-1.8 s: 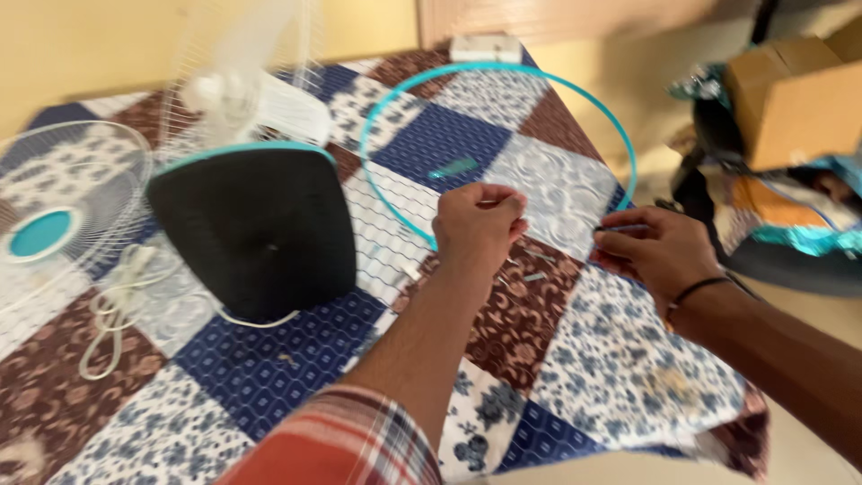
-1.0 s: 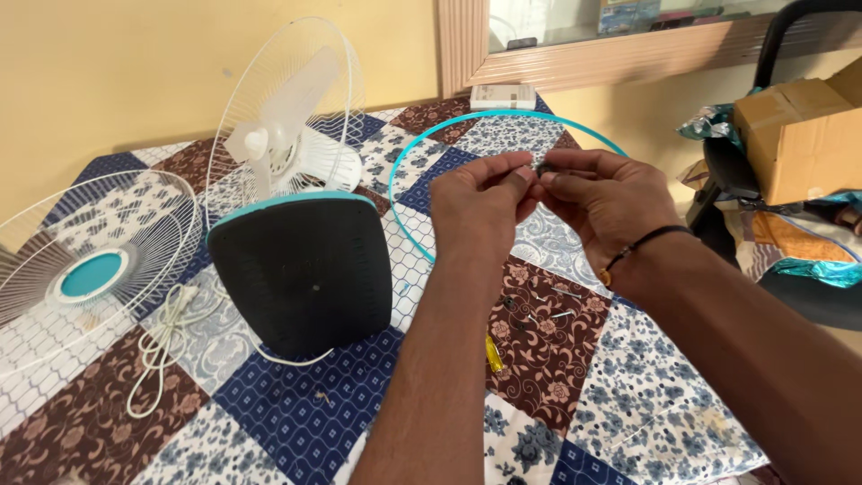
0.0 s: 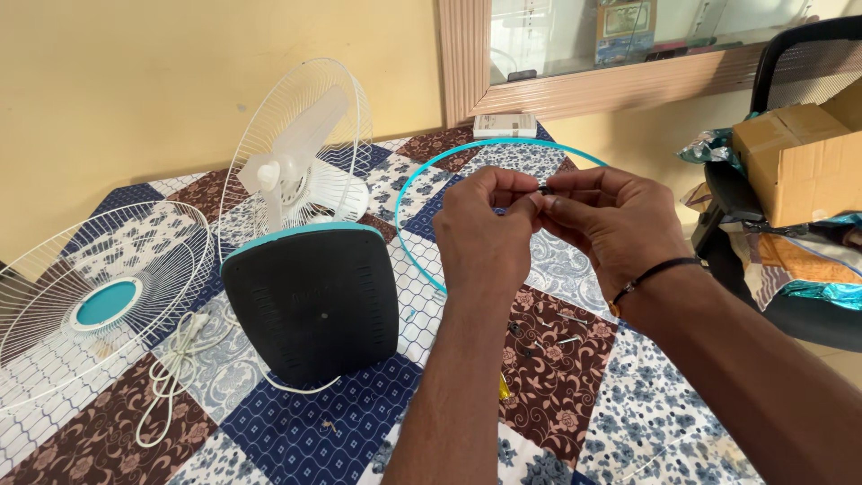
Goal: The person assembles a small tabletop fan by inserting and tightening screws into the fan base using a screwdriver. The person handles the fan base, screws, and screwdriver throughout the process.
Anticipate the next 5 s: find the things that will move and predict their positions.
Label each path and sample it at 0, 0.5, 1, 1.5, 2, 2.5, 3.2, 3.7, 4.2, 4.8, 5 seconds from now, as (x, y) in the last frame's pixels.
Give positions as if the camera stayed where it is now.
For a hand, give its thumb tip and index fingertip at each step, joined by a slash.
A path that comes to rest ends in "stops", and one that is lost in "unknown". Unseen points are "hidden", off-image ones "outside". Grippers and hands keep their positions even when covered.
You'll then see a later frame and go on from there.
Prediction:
small black rubber foot: (544, 190) (541, 184) (537, 185) (539, 180) (537, 175) (530, 165) (545, 162) (536, 185) (506, 204) (490, 241) (511, 235)
small silver screw: (543, 183) (537, 182) (535, 180) (534, 178) (532, 169) (530, 160) (538, 178) hidden hidden hidden hidden
left hand: (535, 195)/(533, 188) (531, 190)/(532, 185) (526, 193)/(526, 189) (529, 184)/(527, 179) (535, 182)/(529, 174) (529, 171)/(527, 161) (516, 164)/(511, 146) (525, 176)/(530, 187) (493, 193)/(497, 206) (399, 243)/(401, 234) (317, 248)/(303, 233)
right hand: (553, 198)/(551, 187) (556, 190)/(550, 179) (549, 193)/(544, 178) (549, 186)/(539, 178) (554, 176)/(538, 167) (548, 169)/(537, 157) (558, 160)/(545, 156) (550, 183)/(538, 177) (517, 205)/(507, 204) (499, 241)/(489, 242) (522, 237)/(515, 241)

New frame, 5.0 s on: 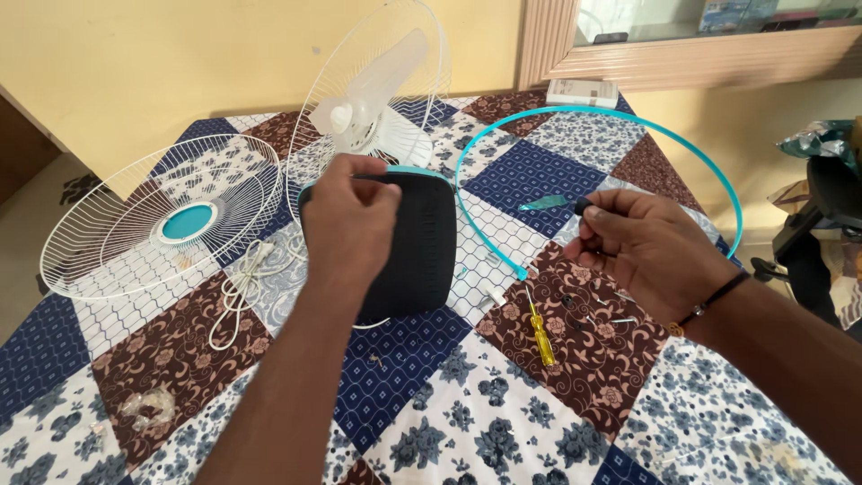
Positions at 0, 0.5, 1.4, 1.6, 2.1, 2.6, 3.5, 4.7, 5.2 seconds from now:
table fan with black base: (404, 197) (382, 208) (352, 191) (340, 191) (337, 194) (342, 191) (357, 160) (355, 149) (354, 149)
small black rubber foot: (582, 206) (583, 207) (494, 224) (489, 230) (472, 211) (458, 201) (464, 124) (441, 116) (440, 110)
left hand: (388, 191)/(376, 176) (404, 212)/(391, 123) (453, 227)/(438, 186) (443, 230)/(432, 188) (422, 243)/(418, 192) (419, 238)/(422, 188) (417, 168)/(426, 143) (417, 157)/(422, 133) (417, 156)/(420, 134)
right hand: (594, 210)/(586, 213) (595, 211)/(590, 218) (494, 231)/(494, 231) (487, 237)/(488, 234) (469, 214)/(468, 214) (459, 207)/(456, 208) (468, 126)/(465, 132) (439, 126)/(443, 122) (441, 117)/(451, 118)

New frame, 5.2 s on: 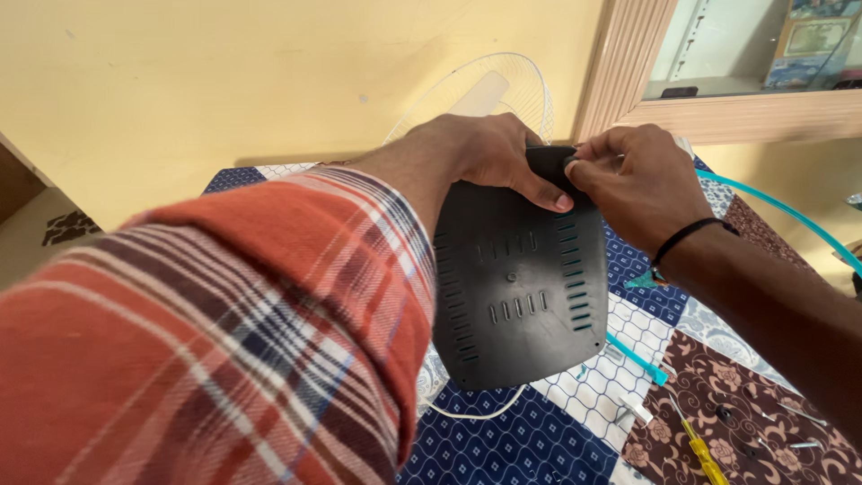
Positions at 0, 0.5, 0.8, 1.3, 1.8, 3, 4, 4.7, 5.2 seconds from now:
table fan with black base: (498, 213) (498, 216) (500, 214) (495, 217) (496, 242) (489, 288) (492, 280) stops
small black rubber foot: (571, 162) (569, 164) (572, 162) (571, 167) (616, 292) stops
yellow-handled screwdriver: (699, 446) (699, 446) (699, 446) (699, 446) (699, 446) (699, 446) (699, 446) (699, 446) (680, 438)
left hand: (563, 220)/(539, 188) (562, 221)/(537, 190) (567, 221)/(546, 189) (577, 206)/(555, 188) (584, 241)/(544, 220) (593, 317)/(575, 246) outside/(662, 449) (702, 437)/(669, 391) (707, 457)/(647, 433)
right hand: (577, 170)/(583, 171) (575, 172)/(618, 149) (574, 172)/(606, 141) (577, 174)/(583, 170) (649, 262)/(649, 257) (780, 369)/(765, 365) outside outside outside

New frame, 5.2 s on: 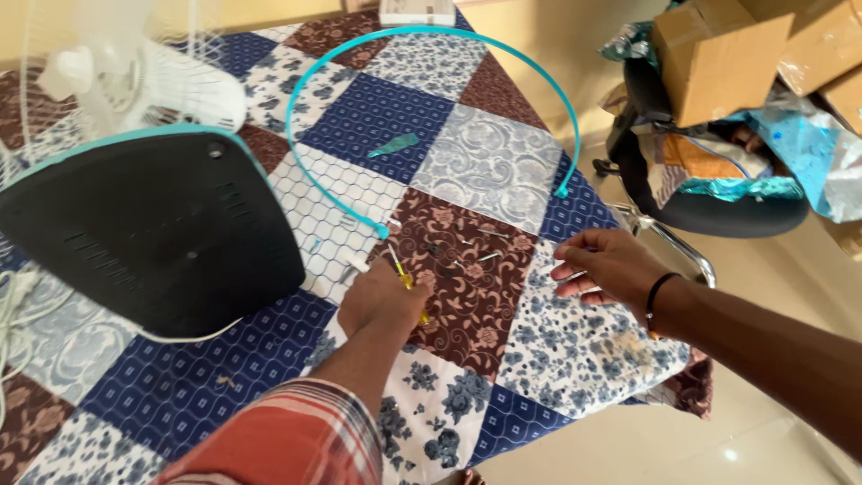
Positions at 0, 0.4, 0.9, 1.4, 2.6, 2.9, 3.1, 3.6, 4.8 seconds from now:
table fan with black base: (151, 168) (151, 168) (151, 168) (151, 168) (196, 166) (196, 171) (188, 175) (184, 172) (194, 177)
yellow-handled screwdriver: (407, 282) (393, 285) (364, 219) (382, 230) (378, 165) (359, 162) (349, 156) (330, 176) (271, 217)
left hand: (428, 290)/(390, 285) (403, 293)/(389, 291) (363, 216)/(356, 210) (397, 242)/(378, 234) (255, 179)/(226, 119) (258, 220)/(230, 162) (254, 218)/(223, 162) (243, 224)/(215, 155) (253, 198)/(229, 159)
right hand: (560, 249)/(561, 262) (562, 257)/(555, 264) (491, 231)/(485, 240) (404, 253)/(403, 240) (358, 190)/(368, 208) (344, 189)/(346, 196) (334, 188)/(337, 189) (311, 201)/(319, 195) (290, 218)/(280, 231)

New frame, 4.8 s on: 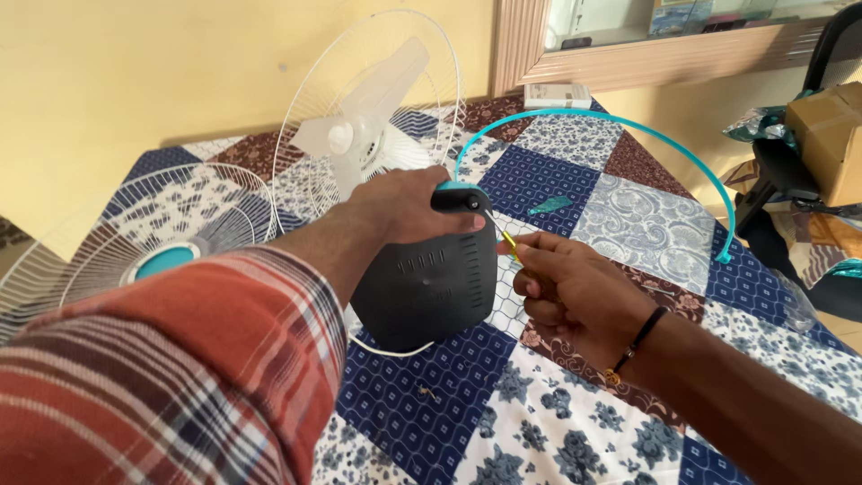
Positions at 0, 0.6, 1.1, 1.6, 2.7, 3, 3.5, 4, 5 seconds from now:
left hand: (480, 227)/(443, 196) (472, 223)/(439, 197) (476, 221)/(441, 200) (477, 221)/(439, 199) (473, 211)/(454, 179) (473, 210)/(454, 179) (475, 209)/(455, 182) (475, 210)/(455, 177) (479, 208)/(455, 195)
right hand: (524, 245)/(501, 256) (515, 236)/(485, 244) (519, 231)/(488, 240) (519, 231)/(488, 241) (500, 249)/(498, 228) (508, 245)/(506, 223) (524, 235)/(489, 246) (523, 235)/(491, 247) (508, 246)/(505, 237)

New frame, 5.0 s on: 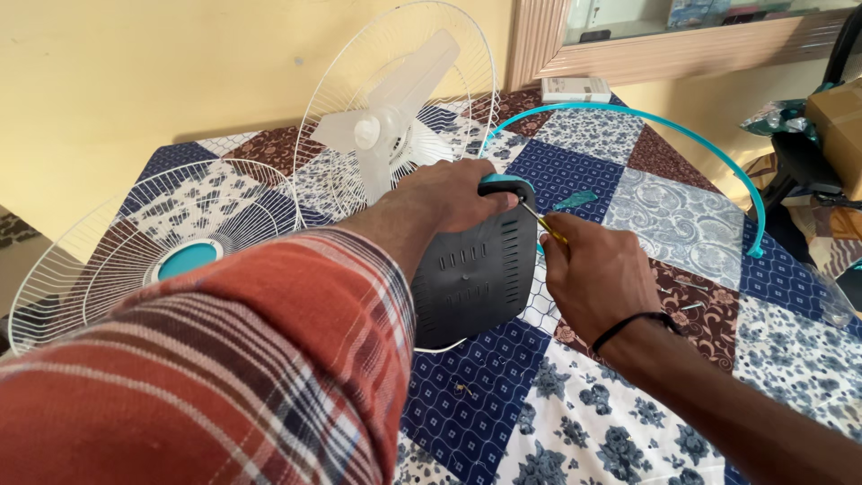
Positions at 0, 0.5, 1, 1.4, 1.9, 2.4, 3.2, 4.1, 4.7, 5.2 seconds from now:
right hand: (549, 240)/(543, 231) (573, 233)/(544, 244) (563, 230)/(528, 245) (563, 232)/(527, 242) (549, 240)/(542, 233) (554, 238)/(555, 227) (571, 217)/(533, 237) (552, 243)/(560, 236) (548, 232)/(545, 231) (565, 221)/(530, 226)

